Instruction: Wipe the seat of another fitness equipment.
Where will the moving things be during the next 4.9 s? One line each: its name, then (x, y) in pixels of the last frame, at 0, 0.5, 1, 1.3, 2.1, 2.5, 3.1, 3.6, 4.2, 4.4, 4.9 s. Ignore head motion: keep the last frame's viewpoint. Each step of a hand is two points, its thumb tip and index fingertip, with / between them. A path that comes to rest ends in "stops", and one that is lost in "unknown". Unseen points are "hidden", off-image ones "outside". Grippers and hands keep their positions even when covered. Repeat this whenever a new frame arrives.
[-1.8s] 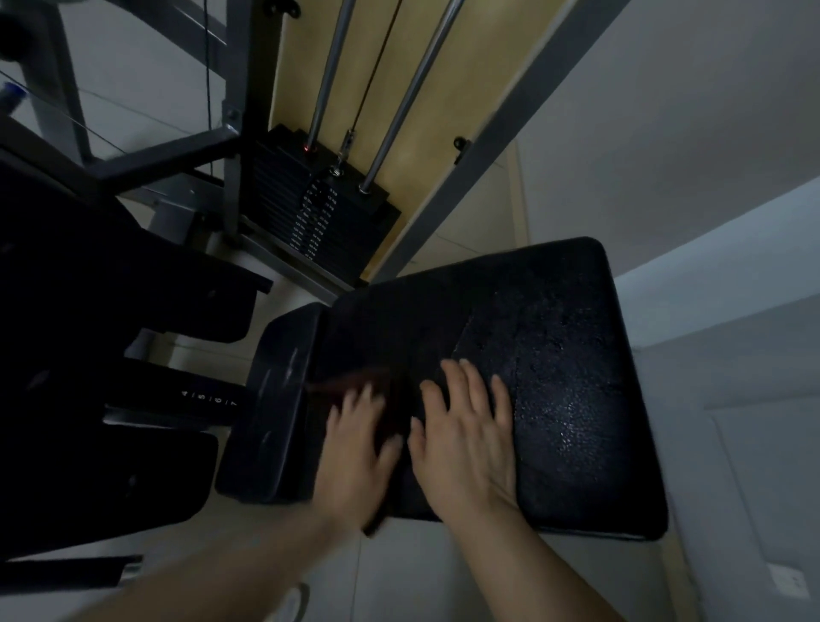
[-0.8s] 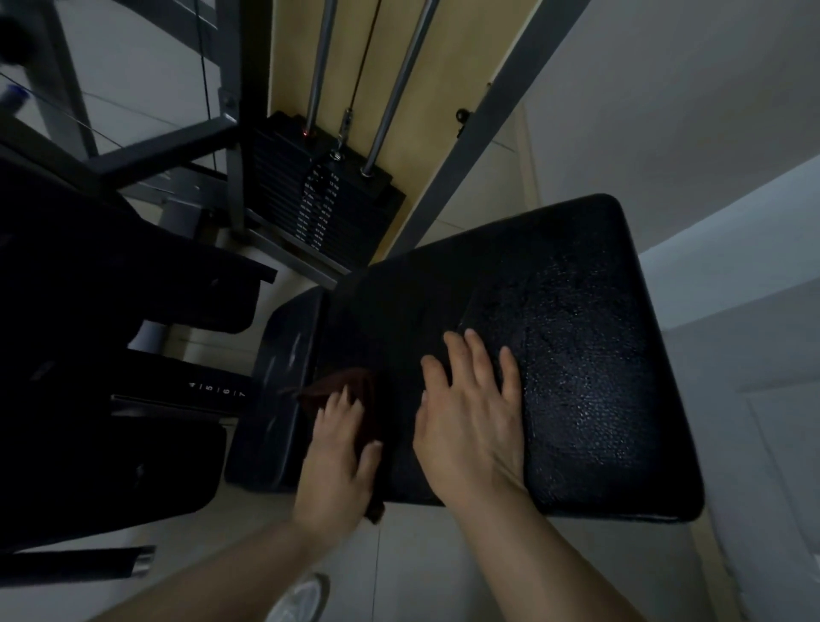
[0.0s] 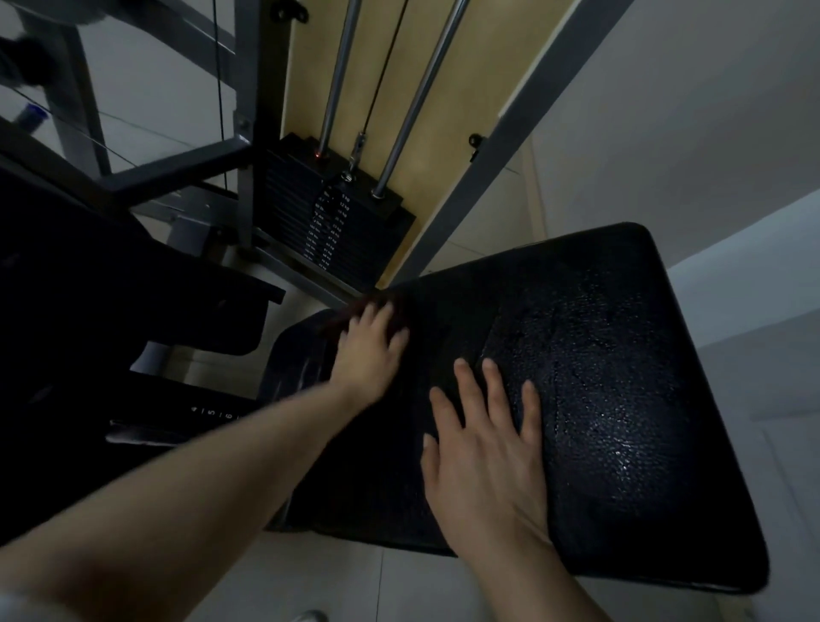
dark red cloth: (369, 317) (381, 379) (346, 335) (334, 414) (343, 354) (295, 452) (307, 381) (316, 431) (297, 469) (317, 332) (292, 413)
left hand: (402, 314)/(388, 287) (429, 403)/(424, 360) (370, 364)/(350, 330) (366, 444)/(353, 392) (375, 372)/(357, 344) (290, 442)/(312, 410) (237, 471)/(249, 423) (248, 462)/(254, 423) (267, 408)/(273, 379) (267, 410)/(277, 379) (258, 421)/(272, 392)
right hand: (432, 451)/(445, 401) (436, 432)/(447, 392) (438, 440)/(444, 392) (446, 438)/(449, 393) (423, 421)/(426, 384) (260, 360)/(283, 349) (286, 405)/(288, 358) (272, 473)/(301, 429) (258, 479)/(279, 455) (294, 342)/(302, 307) (271, 432)/(289, 394)

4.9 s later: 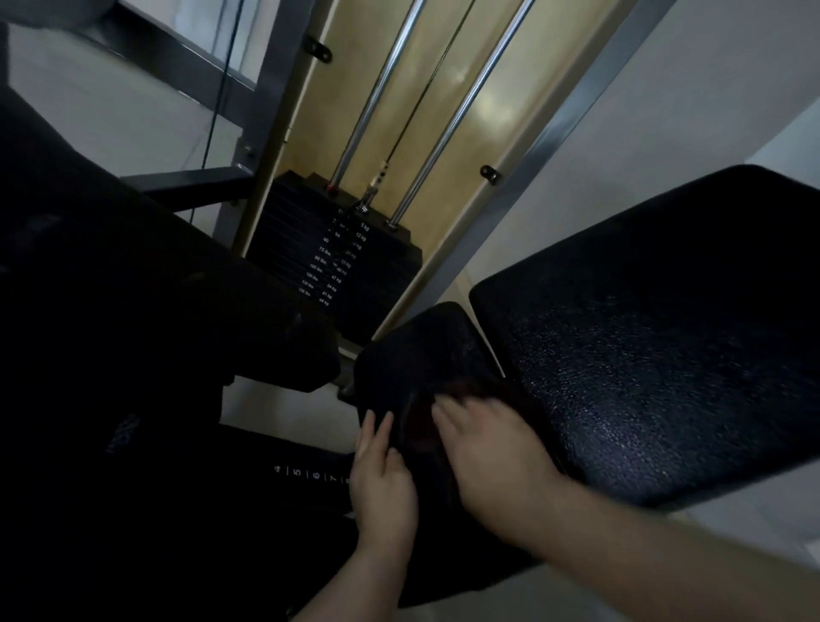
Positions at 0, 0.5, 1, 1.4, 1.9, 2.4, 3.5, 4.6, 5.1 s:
dark red cloth: (461, 417) (474, 453) (461, 371) (433, 355) (450, 449) (428, 445) (434, 314) (471, 447) (416, 466)
left hand: (387, 457)/(394, 414) (389, 458)/(382, 428) (384, 454)/(380, 425) (376, 459)/(372, 430) (401, 483)/(391, 468) (392, 477)/(386, 450) unknown
right hand: (447, 446)/(438, 401) (460, 502)/(459, 461) (445, 413)/(454, 358) (408, 376)/(405, 338) (427, 504)/(396, 442) (419, 472)/(389, 417) (396, 350)/(390, 325) (539, 394)/(503, 385) (499, 461)/(473, 428)

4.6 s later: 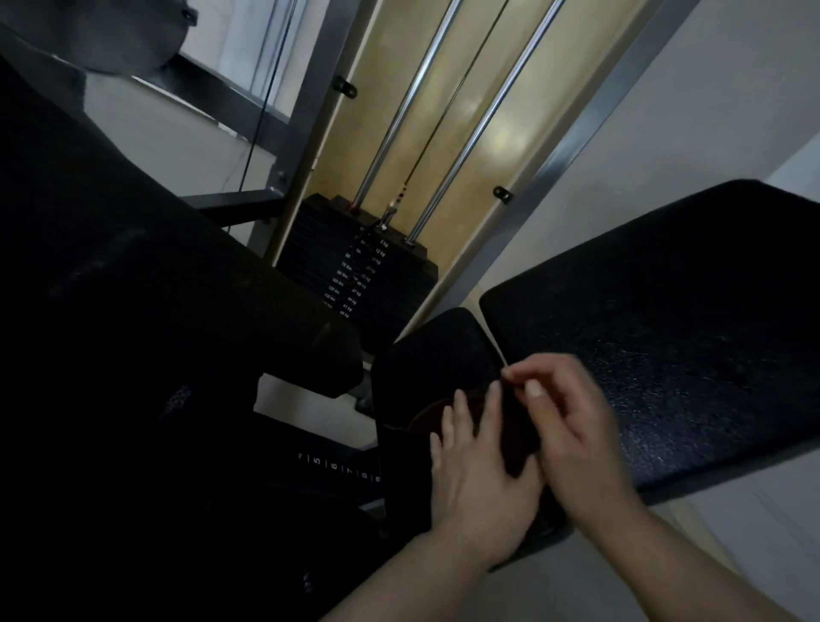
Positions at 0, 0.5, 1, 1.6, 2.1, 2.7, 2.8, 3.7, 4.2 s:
dark red cloth: (474, 430) (425, 456) (404, 413) (404, 366) (396, 354) (406, 431) (392, 378) (409, 463) (406, 426)
left hand: (544, 434)/(505, 371) (436, 416)/(408, 402) (449, 414)/(426, 406) (427, 370)/(420, 367) (420, 346)/(409, 348) (432, 411)/(420, 403) (418, 369)/(407, 372) (447, 479)/(422, 458) (426, 426)/(410, 425)
right hand: (534, 377)/(502, 370) (502, 450)/(479, 421) (483, 443)/(483, 417) (481, 452)/(484, 420) (484, 438)/(477, 421) (494, 458)/(486, 422) (494, 453)/(487, 416) (480, 434)/(473, 381) (479, 432)/(479, 382)

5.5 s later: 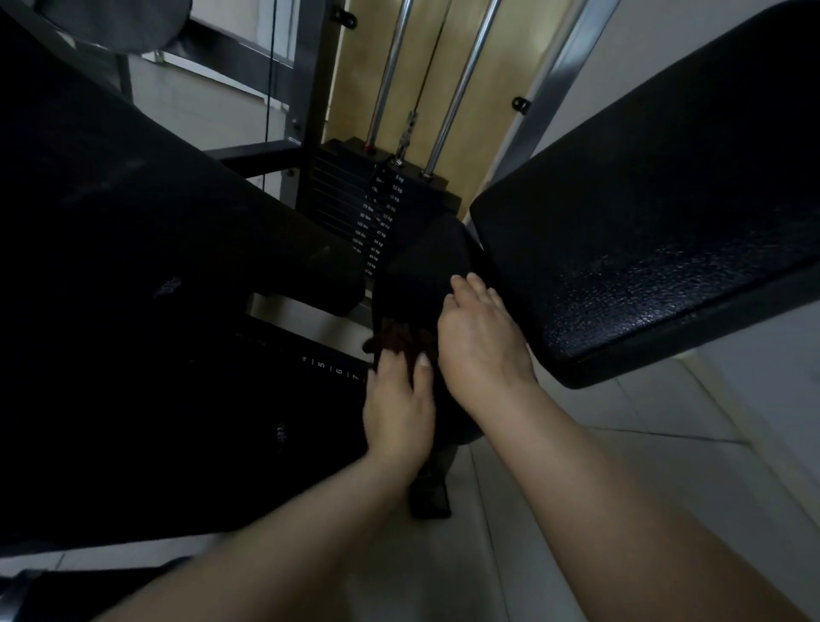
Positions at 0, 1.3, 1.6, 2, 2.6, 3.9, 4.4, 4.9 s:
dark red cloth: (402, 349) (378, 309) (362, 289) (345, 343) (363, 221) (345, 284) (316, 247) (302, 233)
left hand: (421, 363)/(414, 338) (390, 312)/(400, 314) (336, 235)/(395, 270) (250, 237)/(250, 235) (228, 237)/(220, 221) (227, 242)/(219, 219) (228, 242)/(219, 220) (222, 236)/(221, 214)
right hand: (441, 326)/(449, 277) (407, 279)/(407, 260) (344, 259)/(362, 255) (349, 300)/(365, 305) (338, 212)/(362, 200) (350, 245)/(362, 257) (284, 241)/(306, 228) (286, 221)/(308, 213)

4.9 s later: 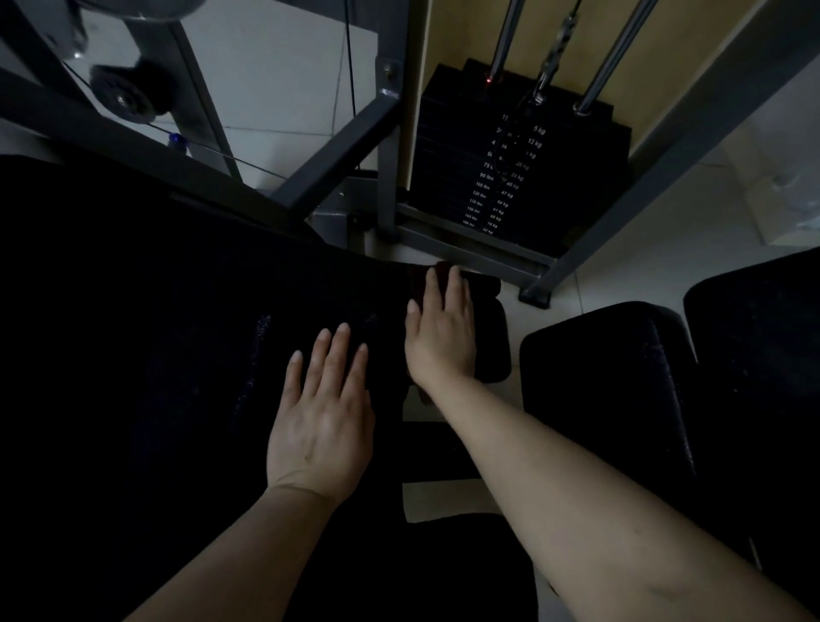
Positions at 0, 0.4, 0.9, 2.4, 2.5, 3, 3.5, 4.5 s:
dark red cloth: (433, 305) (429, 326) (413, 343) (372, 374) (371, 357) (343, 324) (349, 299) (371, 372)
left hand: (364, 390)/(353, 343) (333, 394)/(314, 347) (328, 396)/(312, 345) (276, 416)/(254, 356) (273, 418)/(253, 357) (271, 418)/(253, 360) (269, 420)/(256, 359) (239, 422)/(227, 362)
right hand: (414, 300)/(434, 268) (386, 333)/(394, 292) (360, 389)/(364, 336) (330, 438)/(340, 369) (328, 383)/(337, 324) (313, 357)/(327, 304) (330, 281)/(340, 243) (331, 415)/(361, 359)

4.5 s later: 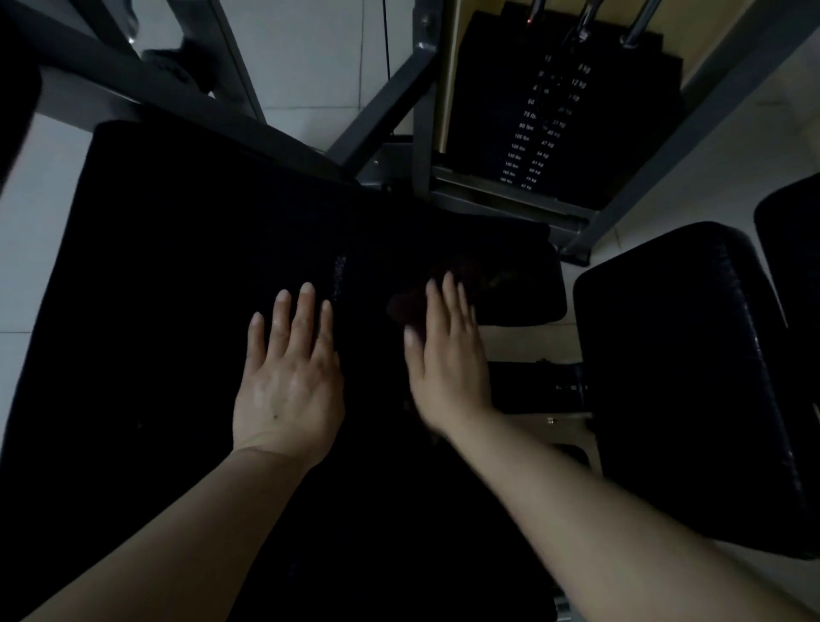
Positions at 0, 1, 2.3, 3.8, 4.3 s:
dark red cloth: (438, 305) (463, 484) (420, 434) (445, 485) (550, 496)
left hand: (328, 348)/(311, 298) (323, 350)/(307, 303) (322, 349)/(307, 300) (382, 446)/(359, 390) (385, 446)/(357, 389)
right hand: (406, 345)/(428, 295) (403, 527)/(426, 465) (382, 477)/(403, 411) (415, 550)/(422, 464) (518, 490)/(524, 440)

